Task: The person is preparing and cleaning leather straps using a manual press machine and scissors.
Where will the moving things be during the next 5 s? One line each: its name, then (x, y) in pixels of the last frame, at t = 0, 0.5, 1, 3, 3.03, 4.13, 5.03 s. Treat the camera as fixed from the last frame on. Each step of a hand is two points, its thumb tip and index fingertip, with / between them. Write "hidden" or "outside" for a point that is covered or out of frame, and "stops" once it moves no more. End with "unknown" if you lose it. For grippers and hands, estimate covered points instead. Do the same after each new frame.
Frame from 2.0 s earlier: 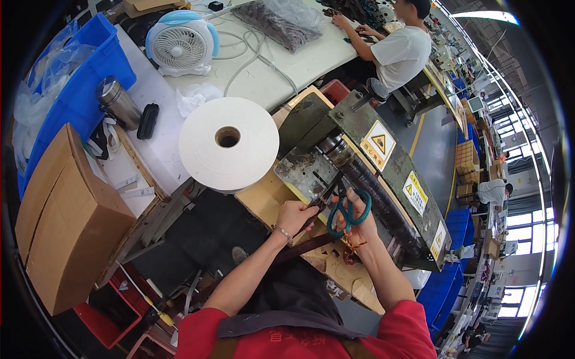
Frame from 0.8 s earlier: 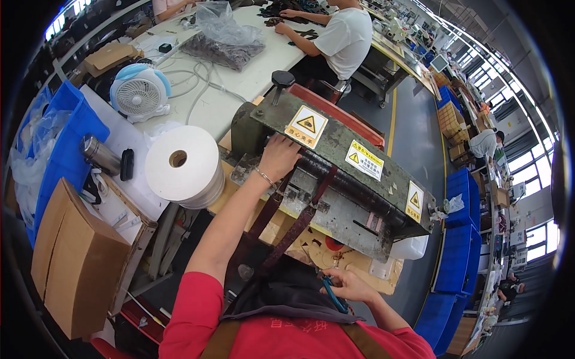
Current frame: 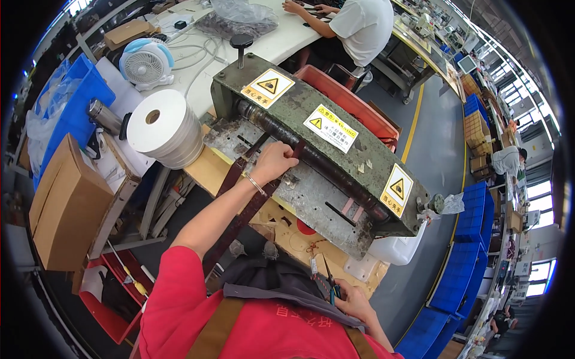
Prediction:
teal-handled scissors: (332, 285) (337, 291) (319, 282) (277, 284) (276, 284) (242, 305) (285, 287)
maroon leather strap: (232, 178) (232, 178) (200, 234) (217, 212) stops
maroon leather strap: (250, 211) (205, 268) (242, 229) stops
white tape strip: hidden hidden hidden (204, 306) (204, 306) (244, 273) (249, 250)
left hand: (297, 158)/(289, 158) (353, 136)/(355, 114) (289, 106)/(288, 97) (215, 283)/(210, 280) (216, 282)/(211, 279) (230, 268)/(235, 265) (242, 260)/(245, 247)
right hand: (329, 299)/(335, 283) (338, 309)/(342, 292) (322, 297)/(323, 278) (274, 293)/(268, 278) (273, 293)/(268, 277) (237, 304)/(234, 293) (269, 286)/(271, 274)

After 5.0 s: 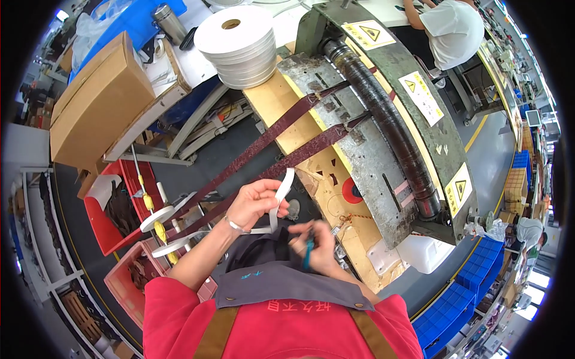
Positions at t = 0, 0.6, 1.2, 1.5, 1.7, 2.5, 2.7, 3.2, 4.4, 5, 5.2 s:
teal-handled scissors: (309, 247) (327, 191) (351, 204) (377, 220) (397, 235) (293, 238) (290, 227) (324, 231) (331, 187) (333, 199) (330, 197)
white tape strip: (279, 197) (297, 198) (312, 218) (297, 222) (309, 233) (296, 195) (304, 189) (315, 155) (317, 148) (314, 150) (313, 151)
left hand: (276, 200)/(284, 187) (285, 202)/(300, 189) (278, 202)/(285, 205) (192, 201)/(190, 199) (177, 208)/(176, 206) (290, 179)/(303, 183) (301, 176)/(311, 176) (320, 142)/(320, 151) (326, 137)/(320, 147) (333, 134)/(329, 140) (333, 134)/(325, 129)
right hand: (293, 240)/(301, 227) (306, 192)/(323, 173) (325, 214)/(346, 190) (350, 226)/(377, 204) (375, 234)/(409, 218) (289, 234)/(289, 218) (286, 226)/(289, 209) (307, 226)/(321, 212) (336, 175)/(312, 178) (332, 190)/(319, 187) (321, 193)/(320, 186)

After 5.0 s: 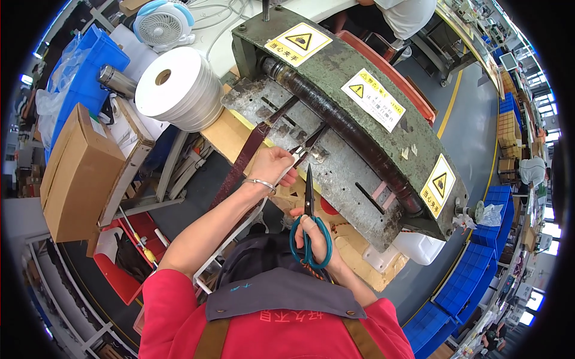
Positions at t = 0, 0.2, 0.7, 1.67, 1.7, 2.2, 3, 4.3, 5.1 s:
teal-handled scissors: (309, 223) (307, 221) (307, 210) (314, 190) (316, 189) (318, 182) (321, 162) (318, 166) (318, 159)
white tape strip: (287, 168) (288, 170) (276, 189) (283, 174) (283, 173) (287, 168) (292, 162) (283, 176) (283, 166)
left hand: (295, 156)/(293, 162) (295, 156)/(287, 151) (297, 157)/(289, 144) (293, 153)/(291, 146) (292, 154)/(291, 147) (294, 155)/(293, 150) (296, 157)/(294, 155) (293, 173)/(294, 176) (286, 179)/(287, 175)
right hand: (305, 217)/(294, 213) (296, 221)/(295, 212) (290, 211)/(296, 200) (314, 187)/(298, 186) (317, 181)/(300, 185) (324, 168)/(305, 180) (325, 145)/(312, 158) (321, 155)/(310, 164) (323, 143)/(311, 157)

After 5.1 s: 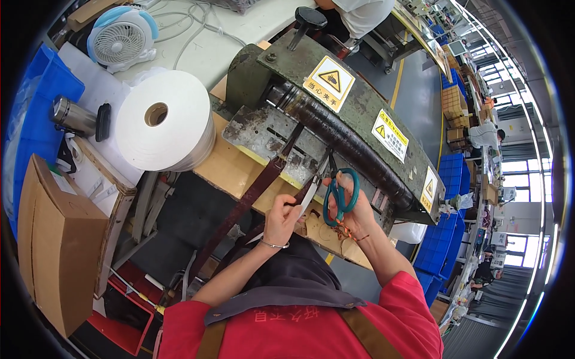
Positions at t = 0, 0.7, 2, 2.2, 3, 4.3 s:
teal-handled scissors: (338, 187) (340, 181) (337, 199) (325, 231) (290, 258) (247, 258)
white tape strip: (307, 198) (314, 189) (311, 195) (299, 206) (259, 233) (259, 233)
white tape strip: (188, 271) (188, 271) (188, 271) (188, 271) (187, 288) (168, 253)
left hand: (300, 205)/(297, 200) (315, 192)/(316, 197) (309, 201)/(310, 205) (289, 223)/(291, 224) (185, 257)/(180, 259) (167, 231)/(171, 232)
right hand: (343, 173)/(327, 184) (346, 165)/(328, 176) (339, 189)/(327, 193) (322, 236)/(314, 223) (290, 273)/(275, 255) (241, 270)/(233, 251)

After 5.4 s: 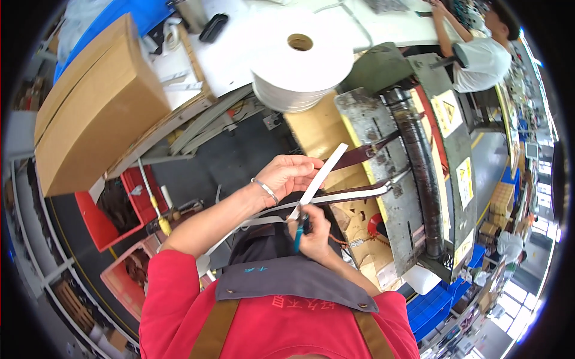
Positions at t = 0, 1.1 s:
teal-handled scissors: (299, 231) (338, 242)
white tape strip: (319, 180) (391, 151)
left hand: (311, 165)/(321, 166) (351, 161)/(350, 172)
right hand: (288, 221)/(299, 208) (322, 242)/(335, 223)

